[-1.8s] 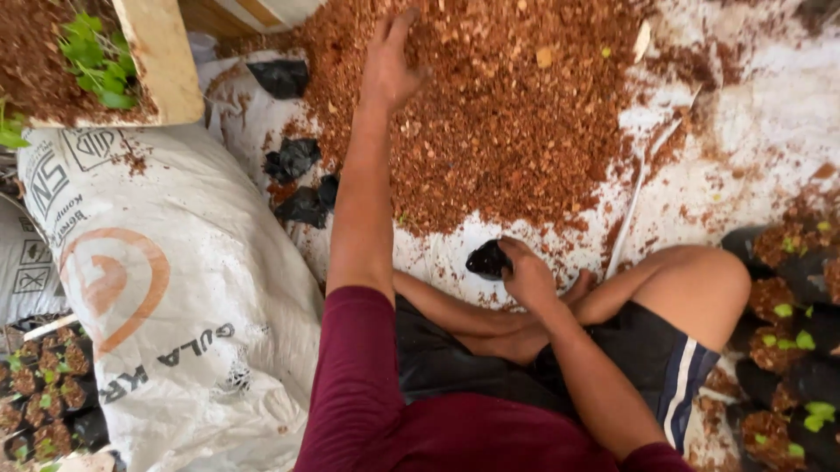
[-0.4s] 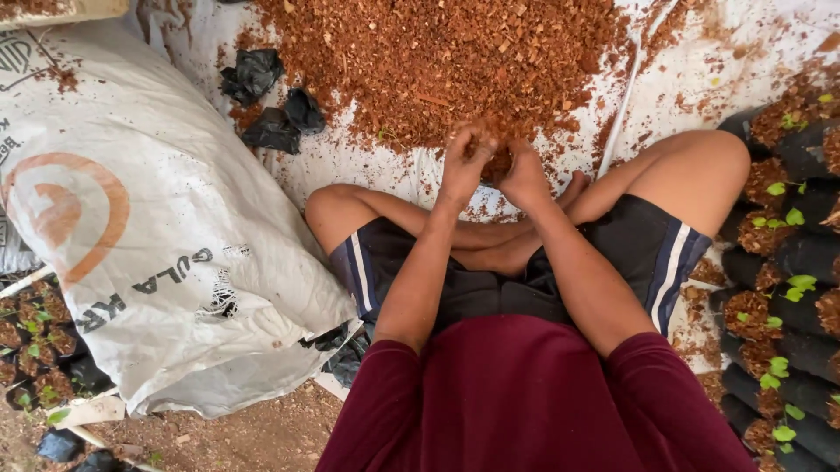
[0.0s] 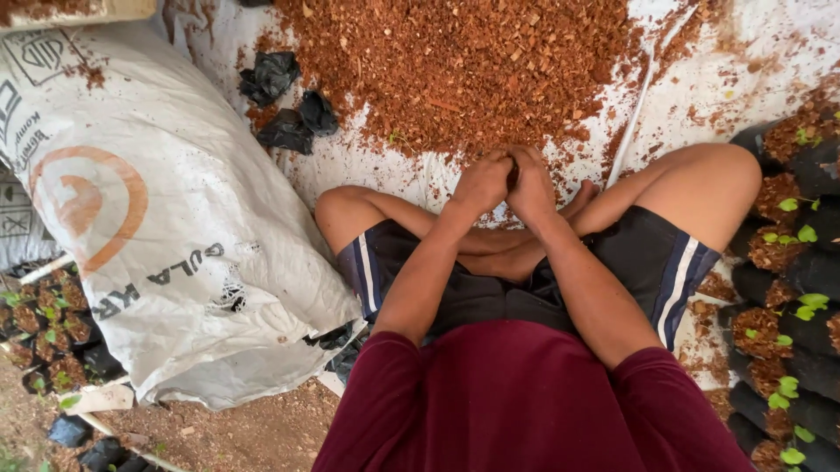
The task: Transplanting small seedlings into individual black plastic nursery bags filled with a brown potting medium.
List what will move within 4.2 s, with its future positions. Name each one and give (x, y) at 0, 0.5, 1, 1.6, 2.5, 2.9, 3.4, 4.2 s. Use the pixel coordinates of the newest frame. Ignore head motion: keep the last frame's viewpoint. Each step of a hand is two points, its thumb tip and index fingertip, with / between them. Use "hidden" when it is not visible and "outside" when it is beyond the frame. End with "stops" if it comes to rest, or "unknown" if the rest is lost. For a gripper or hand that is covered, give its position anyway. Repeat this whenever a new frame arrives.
left hand: (504, 176)/(510, 173) (484, 169)/(476, 152) (479, 148)/(466, 134) (500, 144)/(497, 114) (493, 164)/(496, 150) (488, 170)/(490, 158) (494, 161)/(500, 150) (476, 157)/(495, 149)
right hand: (508, 179)/(505, 151) (515, 175)/(521, 164) (522, 185)/(524, 166) (520, 178)/(512, 159) (515, 181)/(516, 151) (515, 178)/(520, 166) (516, 175)/(523, 172) (515, 180)/(524, 173)

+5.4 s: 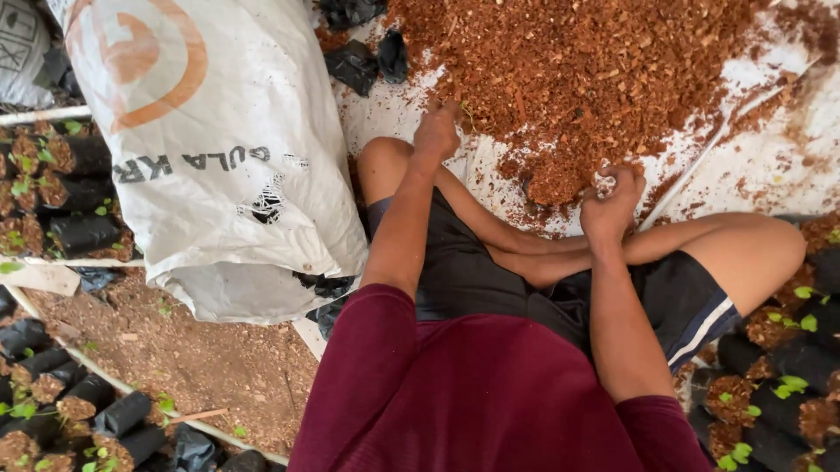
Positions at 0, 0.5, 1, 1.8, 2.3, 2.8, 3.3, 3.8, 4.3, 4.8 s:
small green seedling: (466, 111) (476, 101) (503, 103) (543, 171) hidden hidden hidden hidden hidden (552, 176)
left hand: (456, 129)/(459, 117) (482, 125)/(478, 122) (527, 135)/(521, 131) (551, 161)/(553, 153) (558, 157)/(557, 149) (557, 166)/(561, 154) (542, 167)/(541, 163) (555, 173)/(552, 170) (547, 180)/(551, 175) (537, 192)/(546, 165)
right hand: (593, 182)/(596, 177) (590, 176)/(593, 179) (547, 157)/(569, 128) (574, 153)/(577, 144) (575, 155)/(570, 142) (568, 161)/(577, 134) (568, 197)/(567, 177) (561, 200)/(563, 176) (566, 198)/(568, 175) (555, 208)/(562, 189)

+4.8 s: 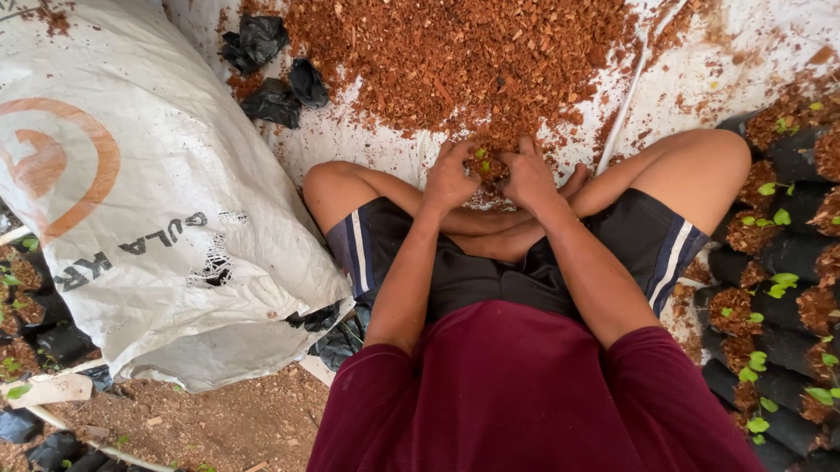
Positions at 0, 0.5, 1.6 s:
black plastic nursery bag: (490, 168) (493, 159) (522, 147)
small green seedling: (483, 160) (483, 152) (514, 137)
left hand: (477, 178)/(478, 149) (484, 163)/(478, 141) (496, 147)/(488, 147)
right hand: (502, 186)/(503, 165) (502, 169)/(506, 139) (540, 146)/(544, 156)

